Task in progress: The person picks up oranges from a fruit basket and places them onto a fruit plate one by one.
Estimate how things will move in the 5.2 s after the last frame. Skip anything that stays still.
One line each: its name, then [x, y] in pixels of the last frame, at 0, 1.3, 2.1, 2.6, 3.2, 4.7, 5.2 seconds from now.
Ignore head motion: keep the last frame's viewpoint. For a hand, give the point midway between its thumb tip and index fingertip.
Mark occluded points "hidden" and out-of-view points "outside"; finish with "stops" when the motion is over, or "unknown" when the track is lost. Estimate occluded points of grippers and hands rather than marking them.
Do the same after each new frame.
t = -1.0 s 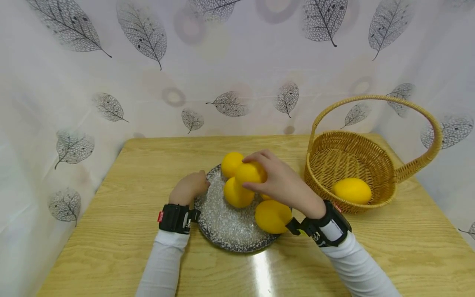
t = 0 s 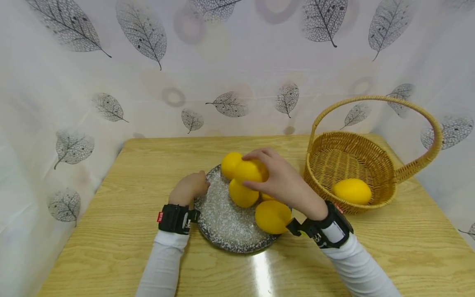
yellow-orange citrus fruit: [252, 174] [217, 216] [217, 214] [217, 208] stops
right hand: [242, 173] [207, 223] [212, 219] [211, 214] [213, 215] [219, 199] [226, 189]

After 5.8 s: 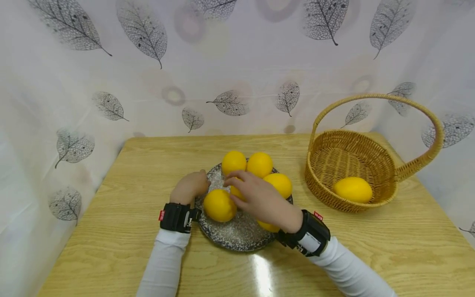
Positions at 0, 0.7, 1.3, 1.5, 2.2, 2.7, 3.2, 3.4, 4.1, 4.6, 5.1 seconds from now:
right hand: [226, 191] [227, 192] [232, 190] [234, 191] [233, 195] [232, 198] stops

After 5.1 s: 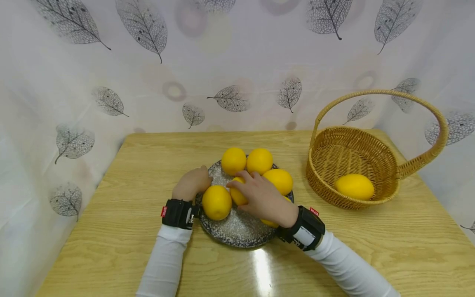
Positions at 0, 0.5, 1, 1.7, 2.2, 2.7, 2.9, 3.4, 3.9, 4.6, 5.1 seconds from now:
yellow-orange citrus fruit: [243, 191] [243, 191] [243, 190] [241, 194] [242, 213] [242, 222] stops
right hand: [232, 198] [233, 199] [233, 198] [232, 202] [234, 222] [235, 231] [234, 232] [234, 231] [234, 231] [235, 225] [245, 205]

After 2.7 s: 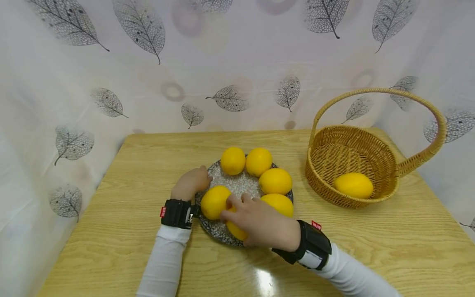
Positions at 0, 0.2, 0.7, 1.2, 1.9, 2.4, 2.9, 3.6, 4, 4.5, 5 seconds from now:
yellow-orange citrus fruit: [353, 186] [353, 186] [353, 186] [353, 186] [353, 186] [353, 186] [353, 186] [353, 186] [353, 186] [353, 186] [343, 181]
right hand: [234, 231] [233, 232] [233, 230] [233, 231] [234, 225] [244, 204] [284, 166] [339, 151] [344, 158] [346, 162] [326, 168]

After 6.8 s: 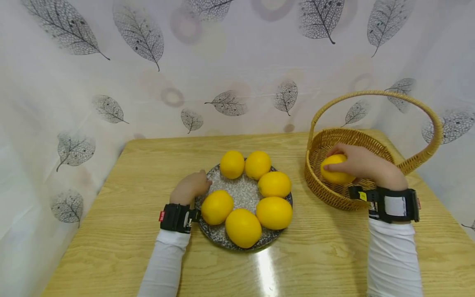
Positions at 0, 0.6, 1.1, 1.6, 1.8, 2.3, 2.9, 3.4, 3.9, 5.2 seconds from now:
yellow-orange citrus fruit: [338, 170] [337, 167] [336, 166] [332, 166] [331, 166] [327, 167] [328, 165] [321, 164] [300, 166] [251, 187]
right hand: [324, 163] [324, 160] [324, 160] [320, 160] [319, 160] [315, 161] [315, 159] [309, 159] [290, 164] [240, 189]

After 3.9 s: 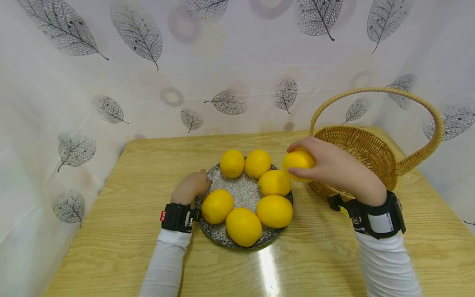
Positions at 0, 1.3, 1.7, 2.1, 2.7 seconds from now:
yellow-orange citrus fruit: [300, 164] [251, 185] [251, 186] [248, 189] hidden
right hand: [289, 162] [240, 188] [238, 190] [237, 192] unknown

